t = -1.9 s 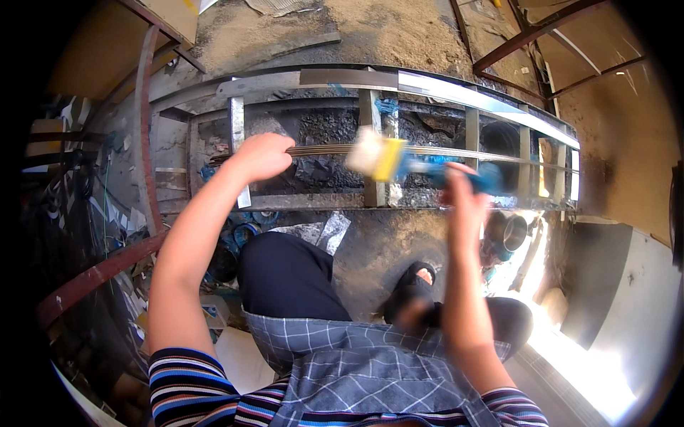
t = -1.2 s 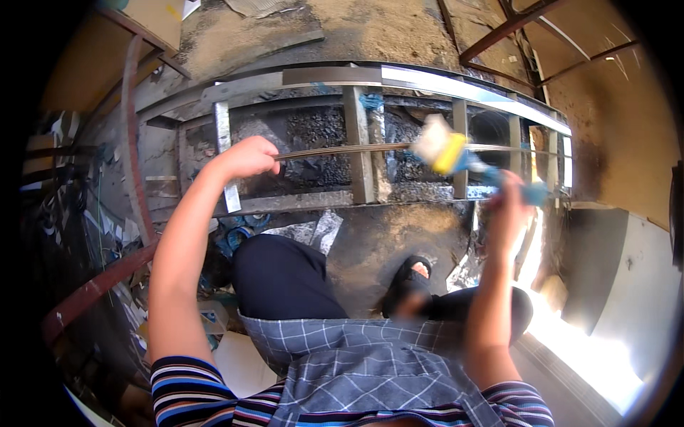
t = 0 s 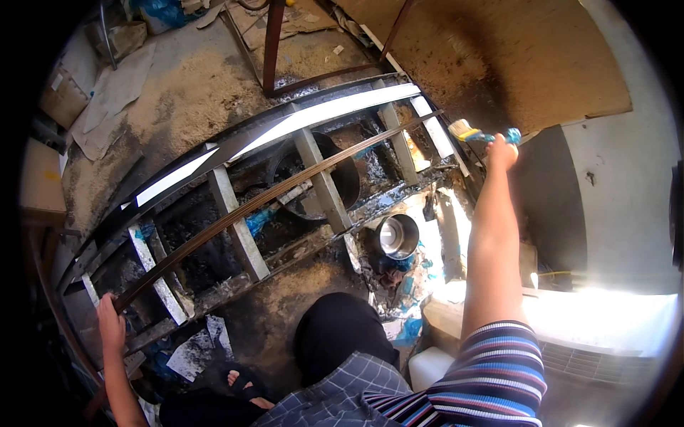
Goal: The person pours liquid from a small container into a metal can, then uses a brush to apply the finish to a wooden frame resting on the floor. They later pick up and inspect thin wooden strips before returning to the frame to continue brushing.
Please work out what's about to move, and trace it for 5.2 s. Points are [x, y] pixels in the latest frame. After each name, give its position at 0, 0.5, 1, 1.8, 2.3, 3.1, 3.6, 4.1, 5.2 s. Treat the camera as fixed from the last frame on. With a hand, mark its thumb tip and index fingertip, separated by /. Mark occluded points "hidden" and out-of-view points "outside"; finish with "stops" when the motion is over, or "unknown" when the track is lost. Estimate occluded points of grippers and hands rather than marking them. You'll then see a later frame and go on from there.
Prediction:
paintbrush with blue handle and yellow band: [481, 136] [247, 236] [236, 224] [491, 168] [397, 251] hidden hidden hidden hidden
bundle of thin brown strips: [262, 199] [175, 259] [207, 237] [265, 197] [256, 200] outside hidden hidden hidden
left hand: [113, 314]/[110, 299] [128, 311]/[116, 291] [125, 312]/[115, 294] [117, 318]/[108, 302] [115, 316]/[112, 315] unknown
right hand: [498, 134]/[495, 142] [286, 227]/[286, 217] [263, 204]/[262, 208] [512, 174]/[504, 182] [397, 257]/[395, 274] unknown

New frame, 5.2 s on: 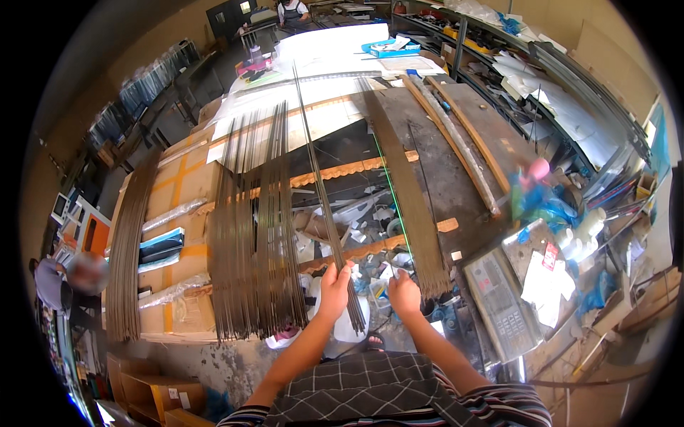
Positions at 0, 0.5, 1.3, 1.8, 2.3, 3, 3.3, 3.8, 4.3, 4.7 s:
bundle of thin brown strips: [326, 208] [336, 204] [317, 200] [328, 202] [333, 207] [304, 202] [309, 202] [328, 204] [313, 201] [291, 198]
single thin brown strip: hidden hidden hidden hidden [346, 215] [375, 199] [375, 201] hidden hidden hidden
single thin brown strip: hidden hidden hidden hidden hidden hidden hidden hidden [351, 204] [374, 196]
left hand: [347, 268]/[352, 266] [356, 266]/[360, 262] [336, 266]/[340, 262] [345, 270]/[350, 267] [352, 266]/[357, 263] [327, 263]/[331, 261] [331, 265]/[335, 262] [349, 266]/[355, 262] [330, 263]/[335, 262] [316, 257]/[321, 255]
right hand: [394, 276]/[397, 274] [372, 288]/[370, 292] [397, 269]/[400, 272] [400, 273]/[405, 276] [370, 291]/[366, 293] [391, 271]/[393, 270] [387, 276]/[393, 278] [354, 296]/[350, 301] [377, 283]/[377, 277] [391, 271]/[394, 265]

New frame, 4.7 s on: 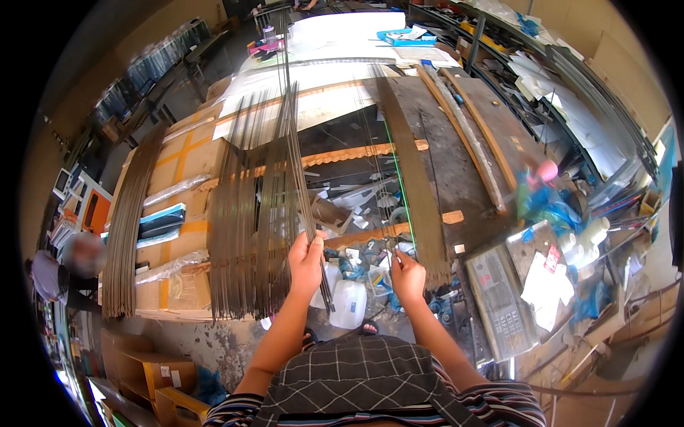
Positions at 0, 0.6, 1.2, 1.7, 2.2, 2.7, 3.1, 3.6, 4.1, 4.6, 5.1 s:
bundle of thin brown strips: [298, 176] [300, 184] [302, 184] [301, 184] [303, 183] [326, 188] [303, 178] [303, 183] [307, 184] [312, 186] [319, 184]
left hand: [319, 239]/[325, 237] [321, 246]/[325, 244] [320, 249]/[325, 247] [321, 249]/[326, 248] [323, 249]/[327, 247] [344, 246]/[350, 242] [324, 235]/[331, 234] [323, 242]/[329, 241] [327, 244]/[332, 243] [334, 246]/[340, 244] [335, 242]/[342, 241]
right hand: [394, 259]/[397, 253] [396, 257]/[399, 253] [393, 260]/[397, 262] [391, 262]/[397, 264] [391, 262]/[398, 265] [354, 277]/[350, 278] [385, 267]/[387, 262] [392, 264]/[394, 262] [387, 268]/[394, 272] [367, 271]/[373, 271] [385, 264]/[388, 265]

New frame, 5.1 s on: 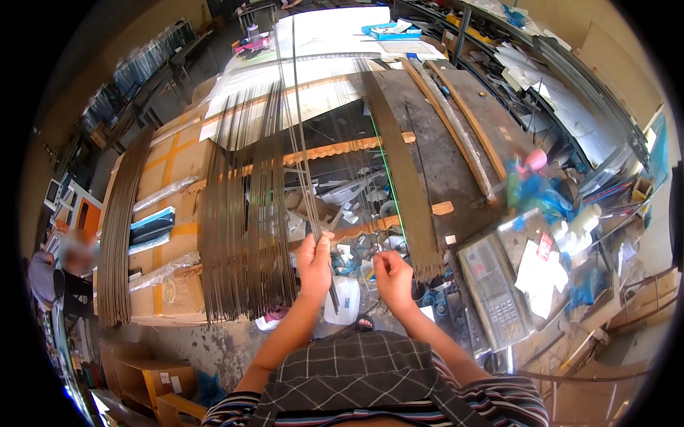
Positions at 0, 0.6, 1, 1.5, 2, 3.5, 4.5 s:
bundle of thin brown strips: [307, 179] [277, 181] [278, 183] [280, 186] [279, 187] [322, 177] [280, 179]
single thin brown strip: [362, 184] [378, 181] [376, 181] [371, 179] [365, 179] hidden hidden
left hand: [325, 238]/[333, 237] [304, 236]/[312, 236] [305, 239]/[312, 240] [307, 241]/[313, 243] [307, 244]/[313, 245] [342, 235]/[350, 231] [305, 232]/[313, 231]
right hand: [377, 258]/[380, 259] [397, 251]/[400, 253] [393, 251]/[395, 253] [387, 237]/[388, 240] [381, 247]/[383, 250] [353, 267]/[350, 263] [400, 251]/[401, 249]

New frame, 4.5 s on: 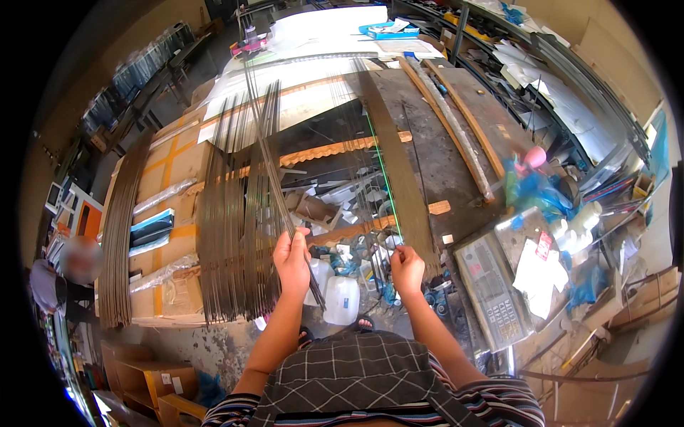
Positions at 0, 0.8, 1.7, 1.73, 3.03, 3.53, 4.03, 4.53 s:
bundle of thin brown strips: [274, 181] [287, 183] [255, 181] [253, 181] [252, 189] [256, 190] [270, 187] [318, 177]
left hand: [298, 233]/[307, 233] [311, 239]/[319, 238] [289, 230]/[298, 227] [288, 230]/[296, 227] [284, 238]/[292, 238] [287, 240]/[295, 239] [299, 238]/[306, 238] [337, 237]/[347, 229]
right hand: [396, 252]/[397, 249] [391, 256]/[395, 260] [391, 254]/[393, 252] [393, 253]/[395, 251] [392, 256]/[397, 258] [391, 259]/[397, 263] [389, 258]/[395, 260] [347, 271]/[344, 272]

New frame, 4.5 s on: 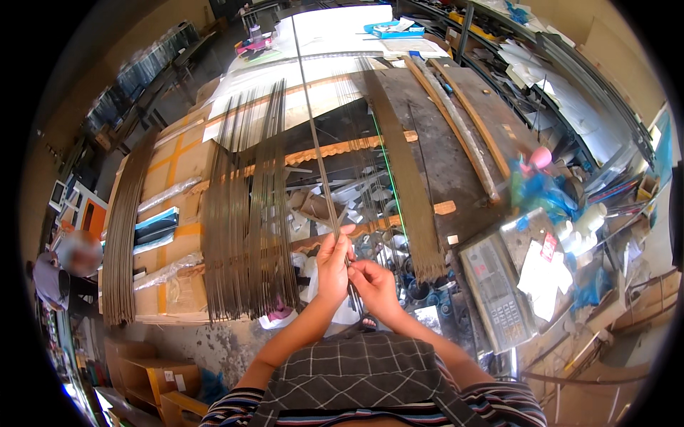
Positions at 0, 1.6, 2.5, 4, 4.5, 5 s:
bundle of thin brown strips: [323, 176] [273, 181] [276, 182] stops
left hand: [342, 236]/[352, 228] [296, 232]/[304, 232] [298, 233]/[306, 234] stops
right hand: [351, 270]/[349, 272] [390, 256]/[394, 258] [387, 240]/[390, 242] [385, 222]/[388, 226] [390, 246]/[393, 248] [392, 253]/[396, 256]

